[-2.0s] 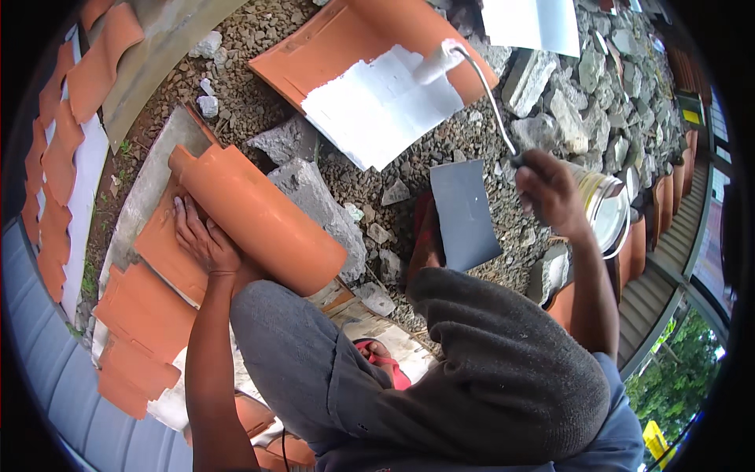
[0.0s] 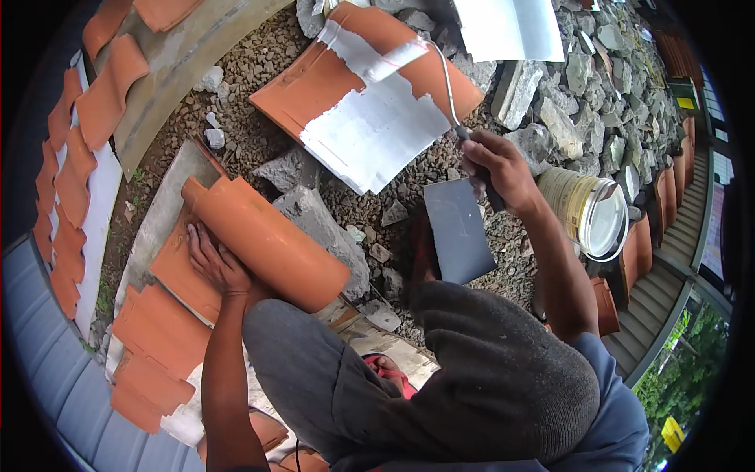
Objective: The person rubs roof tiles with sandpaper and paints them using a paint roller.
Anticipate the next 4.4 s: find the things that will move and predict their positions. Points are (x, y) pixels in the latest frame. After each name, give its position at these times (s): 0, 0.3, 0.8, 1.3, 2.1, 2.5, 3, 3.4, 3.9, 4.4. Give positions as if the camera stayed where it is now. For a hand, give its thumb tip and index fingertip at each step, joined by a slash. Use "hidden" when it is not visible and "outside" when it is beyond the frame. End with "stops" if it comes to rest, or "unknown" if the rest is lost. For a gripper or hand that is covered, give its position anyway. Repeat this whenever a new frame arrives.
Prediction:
small paint roller with black handle: (449, 94) (455, 97) (373, 22) (399, 41) (452, 90) (376, 12) (395, 27) (418, 44) (492, 116) (491, 157)
right hand: (460, 140)/(458, 152) (479, 142)/(482, 158) (398, 57)/(410, 71) (423, 81)/(432, 98) (469, 142)/(471, 152) (384, 38)/(395, 59) (419, 37)/(423, 55) (445, 67)/(448, 85) (511, 153)/(514, 174) (499, 209)/(498, 228)

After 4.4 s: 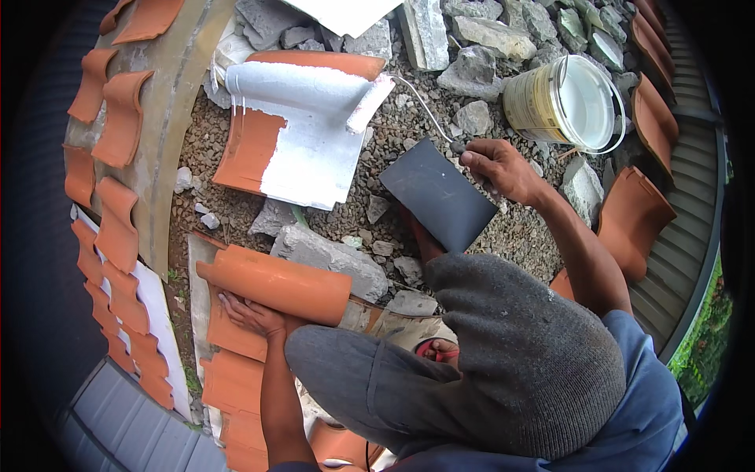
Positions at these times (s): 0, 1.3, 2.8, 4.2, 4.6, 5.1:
small paint roller with black handle: (425, 109) (299, 58) (314, 74) (383, 89) (416, 93) (397, 103)
right hand: (462, 154)/(474, 172) (361, 72)/(356, 62) (360, 100)/(355, 95) (428, 128)/(426, 121) (462, 140)/(461, 127) (383, 134)/(372, 145)

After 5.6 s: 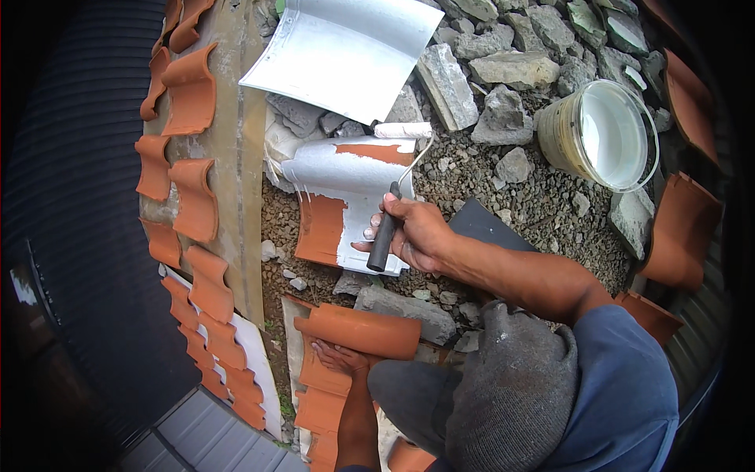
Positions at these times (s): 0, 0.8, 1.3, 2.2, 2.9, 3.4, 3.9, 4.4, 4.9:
small paint roller with black handle: (407, 172) (359, 187) (346, 206) (396, 201) (405, 187) (424, 188) (472, 205) (437, 186) (432, 186)
right hand: (387, 197)/(381, 210) (345, 214)/(342, 227) (333, 235)/(330, 246) (381, 234)/(381, 245) (397, 214)/(390, 227) (421, 217)/(410, 231) (487, 227)/(468, 238) (442, 205)/(430, 216) (437, 205)/(426, 215)

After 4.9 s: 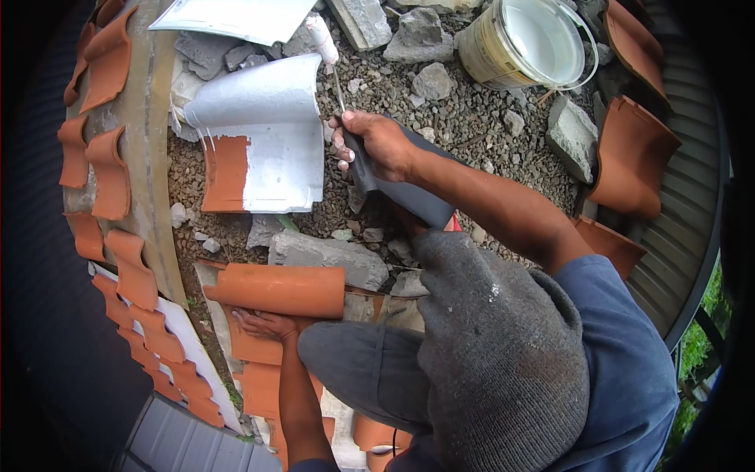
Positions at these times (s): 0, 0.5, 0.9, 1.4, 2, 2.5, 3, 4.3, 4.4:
small paint roller with black handle: (341, 97) (357, 163) (382, 64) (366, 151) (364, 169) (368, 188) (351, 186) (317, 172) (311, 174)
right hand: (348, 117)/(336, 129) (390, 184)/(402, 201) (435, 79)/(423, 63) (410, 174)/(398, 152) (407, 194)/(397, 169) (412, 215)/(397, 189) (407, 204)/(389, 187) (353, 192)/(350, 184) (343, 192)/(341, 183)

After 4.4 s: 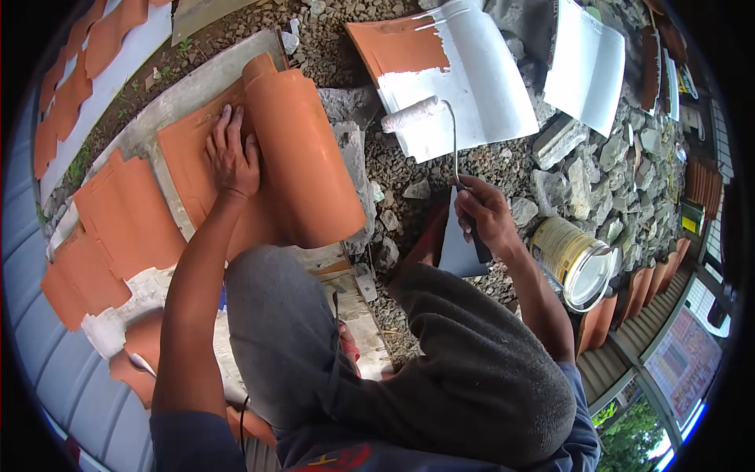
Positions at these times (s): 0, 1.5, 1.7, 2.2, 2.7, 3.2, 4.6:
small paint roller with black handle: (455, 151) (517, 82) (488, 81) (508, 66) (463, 75) (434, 71) (434, 48)
right hand: (460, 190)/(451, 179) (564, 65)/(555, 52) (530, 54)/(527, 47) (532, 48)/(528, 40) (517, 52)/(511, 45) (484, 40)/(480, 35) (489, 12)/(479, 15)

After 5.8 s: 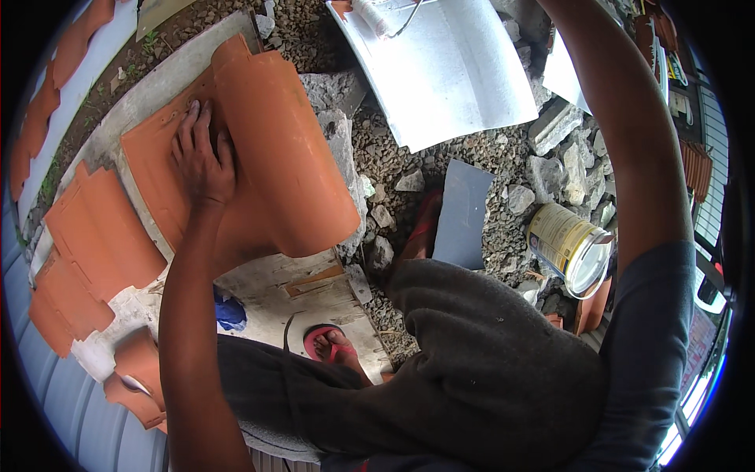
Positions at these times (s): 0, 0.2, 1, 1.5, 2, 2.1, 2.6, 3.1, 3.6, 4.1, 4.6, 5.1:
small paint roller with black handle: (403, 24) (433, 21) (457, 20) (418, 18) (393, 19) (370, 18) (437, 41) (426, 33) (405, 41) (408, 33) (449, 129) (446, 128)
right hand: outside outside outside outside outside outside (452, 70)/(444, 80) (430, 58)/(432, 79) (417, 70)/(415, 87) (426, 63)/(426, 83) (478, 175)/(474, 187) (475, 174)/(469, 180)

